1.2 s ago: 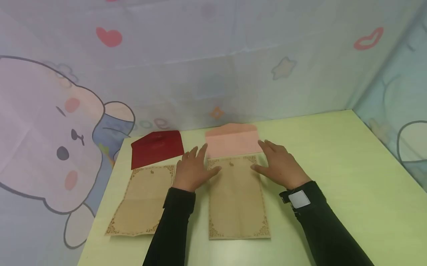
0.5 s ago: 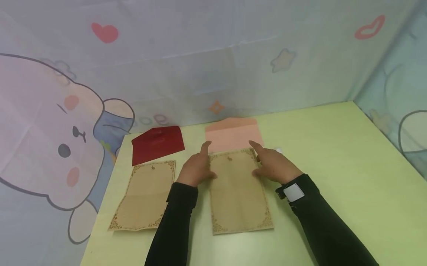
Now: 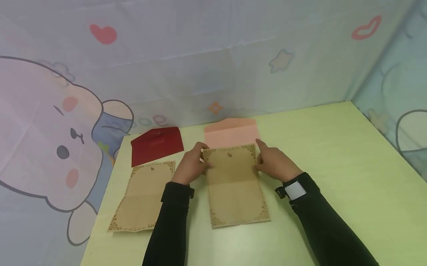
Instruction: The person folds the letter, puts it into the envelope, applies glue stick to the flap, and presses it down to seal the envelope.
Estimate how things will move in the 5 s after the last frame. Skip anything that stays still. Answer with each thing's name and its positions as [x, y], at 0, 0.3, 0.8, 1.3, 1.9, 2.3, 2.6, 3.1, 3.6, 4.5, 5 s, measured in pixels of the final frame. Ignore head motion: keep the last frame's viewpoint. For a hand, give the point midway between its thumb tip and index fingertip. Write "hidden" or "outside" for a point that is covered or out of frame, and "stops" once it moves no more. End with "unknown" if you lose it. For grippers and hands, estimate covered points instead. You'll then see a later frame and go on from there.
tan letter paper with ornate border: [236, 185] [235, 167] [234, 154] [233, 150] [239, 162] [234, 165] [233, 166] [236, 168] [233, 169] [232, 168] [232, 166]
left hand: [217, 154] [212, 145] [222, 150] [214, 153] [214, 146] [217, 145] [217, 146] [225, 148] [224, 146] [215, 145] [214, 146]
right hand: [257, 152] [257, 156] [259, 149] [259, 146] [262, 141] [258, 143] [258, 145] [242, 147] [237, 150] [258, 146] [259, 144]

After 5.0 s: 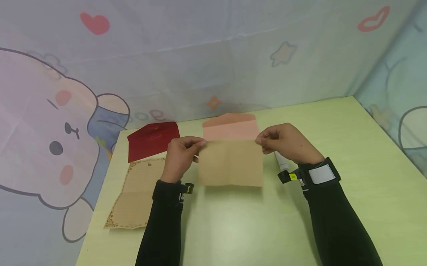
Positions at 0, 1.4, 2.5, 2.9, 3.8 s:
left hand: [213, 142] [226, 146] [228, 146] [225, 145] [227, 149]
right hand: [259, 142] [237, 143] [240, 147] stops

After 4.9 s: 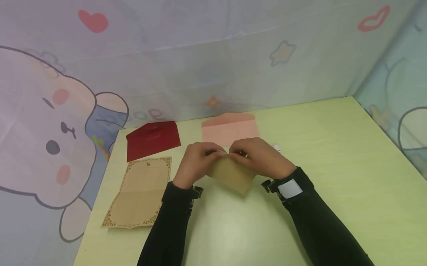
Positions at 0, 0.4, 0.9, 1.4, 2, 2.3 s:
tan letter paper with ornate border: [232, 174] [226, 158] [227, 160] [226, 158] [243, 155] [253, 154]
left hand: [230, 152] [219, 143] [221, 144] [220, 142] [227, 143] [233, 150]
right hand: [236, 156] [247, 148] [245, 150] [249, 149] [258, 147] [265, 146]

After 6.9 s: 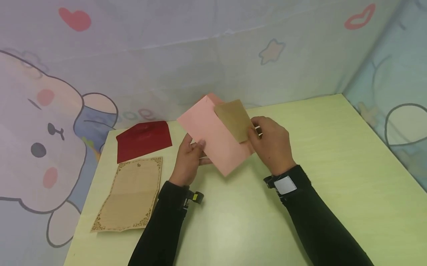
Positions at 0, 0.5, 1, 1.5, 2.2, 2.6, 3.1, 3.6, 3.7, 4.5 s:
pink envelope: [214, 136] [211, 133] [212, 133] [214, 132] [216, 132] [217, 131] [217, 130] [219, 129] [219, 130] [211, 122]
right hand: [253, 127] [249, 128] [250, 128] [247, 125] [248, 125] [247, 127] [244, 128] [241, 131] [241, 131] [248, 121]

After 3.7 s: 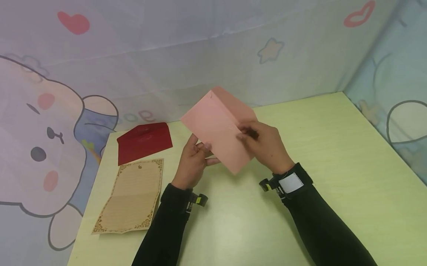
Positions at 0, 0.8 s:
pink envelope: [220, 130] [212, 123]
left hand: [218, 135] [207, 131]
right hand: [242, 131] [250, 121]

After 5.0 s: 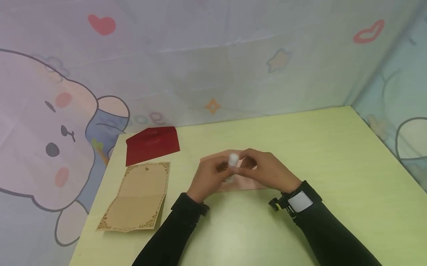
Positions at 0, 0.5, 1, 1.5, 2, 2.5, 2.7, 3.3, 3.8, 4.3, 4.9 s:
white glue stick: [232, 164] [234, 165] [232, 169] [230, 165] [224, 160] stops
clear glue stick cap: hidden hidden hidden [249, 159] [266, 155] [301, 154] [305, 155] stops
left hand: [243, 164] [244, 166] [239, 170] [237, 166] [233, 159] [234, 160] [233, 160] [232, 158] stops
right hand: [239, 164] [239, 164] [239, 167] [251, 161] [266, 156] [299, 153] [301, 154] [294, 141] [234, 170] stops

